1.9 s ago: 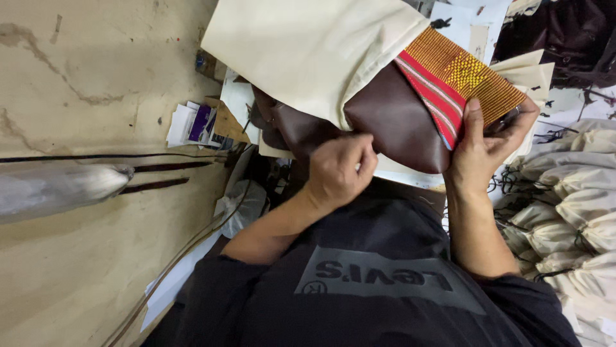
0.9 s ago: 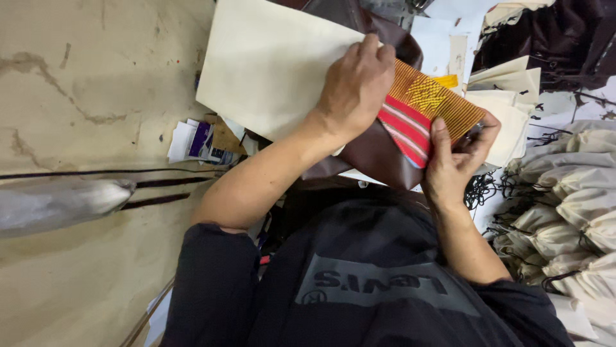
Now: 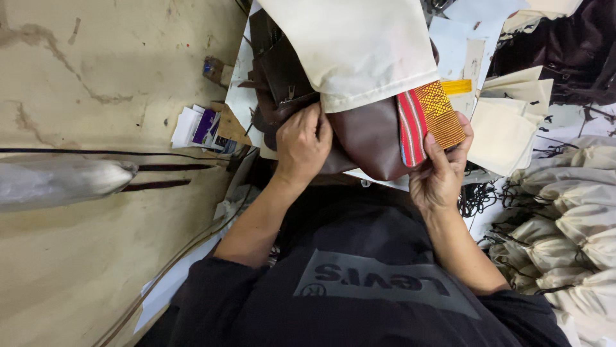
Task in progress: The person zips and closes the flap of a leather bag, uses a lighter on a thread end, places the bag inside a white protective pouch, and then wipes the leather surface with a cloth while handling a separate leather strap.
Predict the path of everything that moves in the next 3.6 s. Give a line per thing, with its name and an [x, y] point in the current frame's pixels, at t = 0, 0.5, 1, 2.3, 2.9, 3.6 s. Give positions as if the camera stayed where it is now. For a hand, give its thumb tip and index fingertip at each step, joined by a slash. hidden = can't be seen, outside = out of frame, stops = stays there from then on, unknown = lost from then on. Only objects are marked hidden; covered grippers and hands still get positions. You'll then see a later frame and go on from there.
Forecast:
brown leather bag with red and orange woven flap: [390, 125] [355, 126] [361, 154] [418, 178] hidden hidden
white drawstring pouch: [351, 46] [325, 57] [313, 66] [384, 126] [437, 64] [364, 128]
left hand: [324, 117]/[324, 114] [302, 142]/[302, 133] [314, 161]/[301, 143] [332, 158]/[341, 161] [327, 84]/[312, 155] [452, 33]/[433, 30]
right hand: [431, 136]/[458, 119] [415, 149]/[413, 131] [399, 109]/[402, 97] [519, 157]/[536, 138] unknown

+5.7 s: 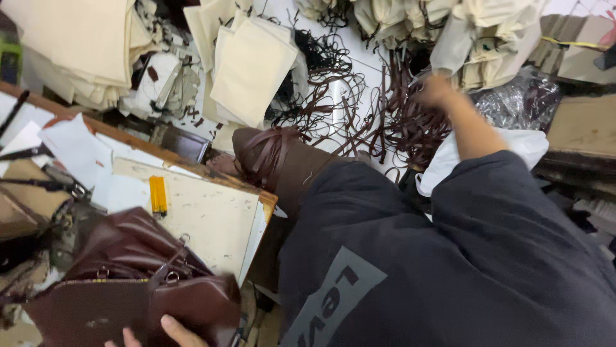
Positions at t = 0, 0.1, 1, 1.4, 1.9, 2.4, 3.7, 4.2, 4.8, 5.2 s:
white drawstring pouch: [452, 43] [402, 76] stops
brown leather bag with zipper and dark-lined flap: hidden [138, 322] [139, 328] [152, 325] [150, 318] [166, 316] [149, 339] [157, 330] [159, 325] [159, 320]
brown leather strap: [271, 149] [271, 149] [271, 149] [279, 140] [244, 161] hidden [270, 236] [270, 236] hidden hidden
right hand: [412, 96]/[419, 87] [372, 127]/[369, 115] [389, 165]/[388, 160] [328, 127]/[329, 123] [244, 131]/[242, 122] [297, 163]/[283, 157] [138, 321]/[92, 296] [142, 335]/[113, 332] [133, 313]/[115, 322] [142, 321]/[126, 327]

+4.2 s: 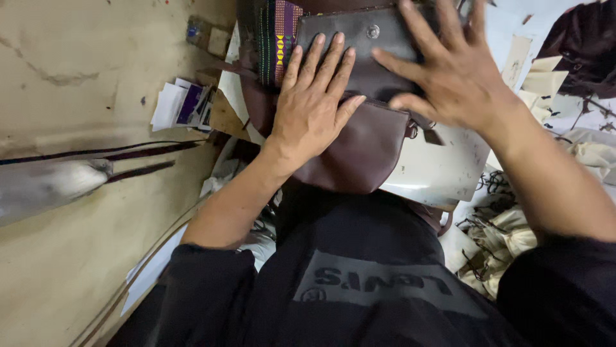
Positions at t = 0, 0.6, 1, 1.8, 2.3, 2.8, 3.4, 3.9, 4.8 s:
brown leather bag with zipper and dark-lined flap: [351, 101] [354, 101] [356, 98] [360, 98] [356, 96] [370, 105] [401, 141] [416, 169] [422, 190]
left hand: [364, 97]/[353, 49] [362, 99]/[351, 50] [358, 98]/[348, 50] [360, 100]/[349, 50] [359, 99]/[346, 50] [383, 31]/[367, 37] [413, 83]/[395, 101] [421, 112]/[416, 117] [416, 170]/[454, 116]
right hand: [388, 107]/[371, 52] [408, 89]/[376, 50] [380, 91]/[348, 52] [411, 87]/[384, 46] [373, 83]/[345, 49] [448, 48]/[475, 17] [402, 89]/[536, 34] [465, 119]/[510, 88] [420, 177]/[448, 140]

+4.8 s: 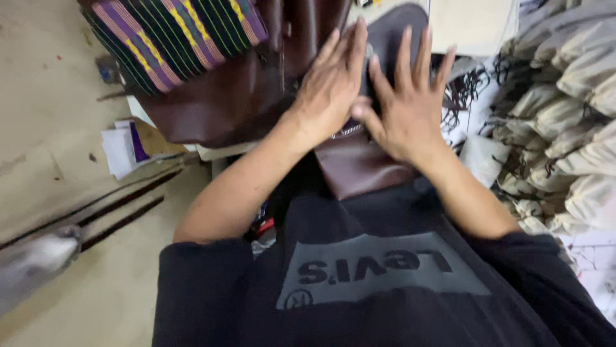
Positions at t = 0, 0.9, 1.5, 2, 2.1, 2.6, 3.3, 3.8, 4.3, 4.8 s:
brown leather bag with zipper and dark-lined flap: [371, 120] [369, 120] [370, 121] [372, 119] [371, 119] [372, 119] [376, 117] [381, 115] stops
left hand: [366, 101]/[364, 25] [364, 103]/[361, 24] [364, 103]/[362, 24] [362, 102]/[364, 28] [362, 102]/[363, 26] [361, 102]/[364, 26] [375, 108]/[368, 28] [375, 109]/[369, 31] [375, 111]/[371, 37] [375, 110]/[368, 41]
right hand: [351, 109]/[367, 54] [348, 104]/[371, 46] [349, 106]/[371, 49] [354, 106]/[374, 49] [353, 104]/[376, 47] [354, 104]/[373, 52] [383, 74]/[389, 34] outside unknown

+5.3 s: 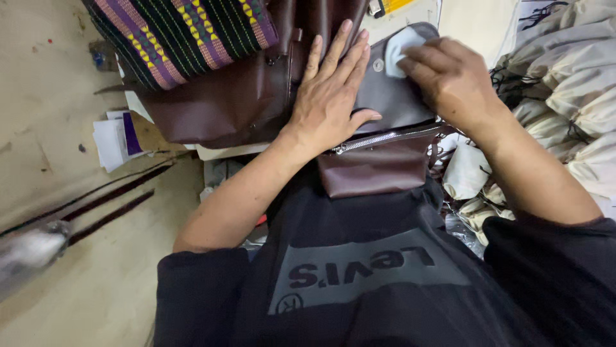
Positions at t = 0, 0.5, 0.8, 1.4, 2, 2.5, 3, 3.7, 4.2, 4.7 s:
brown leather bag with zipper and dark-lined flap: [382, 130] [383, 130] [384, 130] [382, 128] [380, 129] [375, 124] [395, 128] [369, 128] [366, 116] [373, 114]
light blue cloth: [402, 50] [407, 51] [433, 23] [427, 36] [368, 99] [392, 50] [340, 77] [472, 27] [468, 30] [483, 38]
left hand: [380, 120]/[369, 45] [380, 121]/[369, 46] [380, 120]/[369, 45] [367, 131]/[338, 36] [355, 113]/[323, 41] [351, 108]/[321, 57] [346, 90]/[352, 74] [316, 110]/[329, 87] [336, 81]/[328, 81] [322, 78]/[339, 63]
right hand: [406, 68]/[400, 61] [411, 65]/[405, 58] [463, 33]/[442, 28] [434, 41]/[439, 43] [366, 130]/[358, 126] [384, 54]/[398, 45] [346, 96]/[337, 87] [485, 3]/outside [445, 23]/[467, 6] [463, 26]/[483, 14]

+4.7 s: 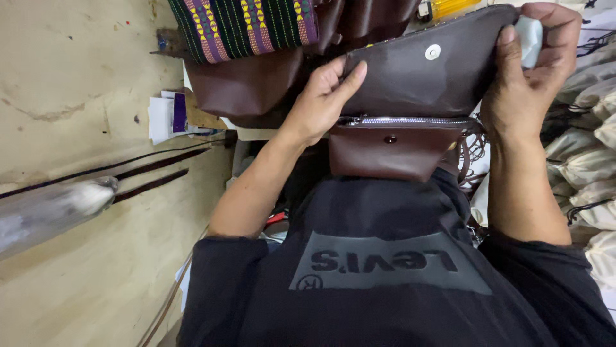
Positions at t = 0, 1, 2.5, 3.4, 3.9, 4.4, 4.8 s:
brown leather bag with zipper and dark-lined flap: [409, 108] [408, 114] [397, 127] [328, 48] [344, 83] [267, 31] [270, 27]
light blue cloth: [528, 40] [457, 64] [416, 122] outside [430, 9] [422, 31] [417, 47]
left hand: [365, 68]/[381, 58] [382, 76]/[372, 41] [367, 143]/[355, 128] [269, 86]/[257, 67] [298, 56]/[295, 49] [179, 22]/[192, 34] [195, 28]/[204, 34]
right hand: [509, 27]/[530, 18] [447, 70]/[453, 56] [406, 133]/[401, 136] outside [321, 64]/[338, 47] unknown

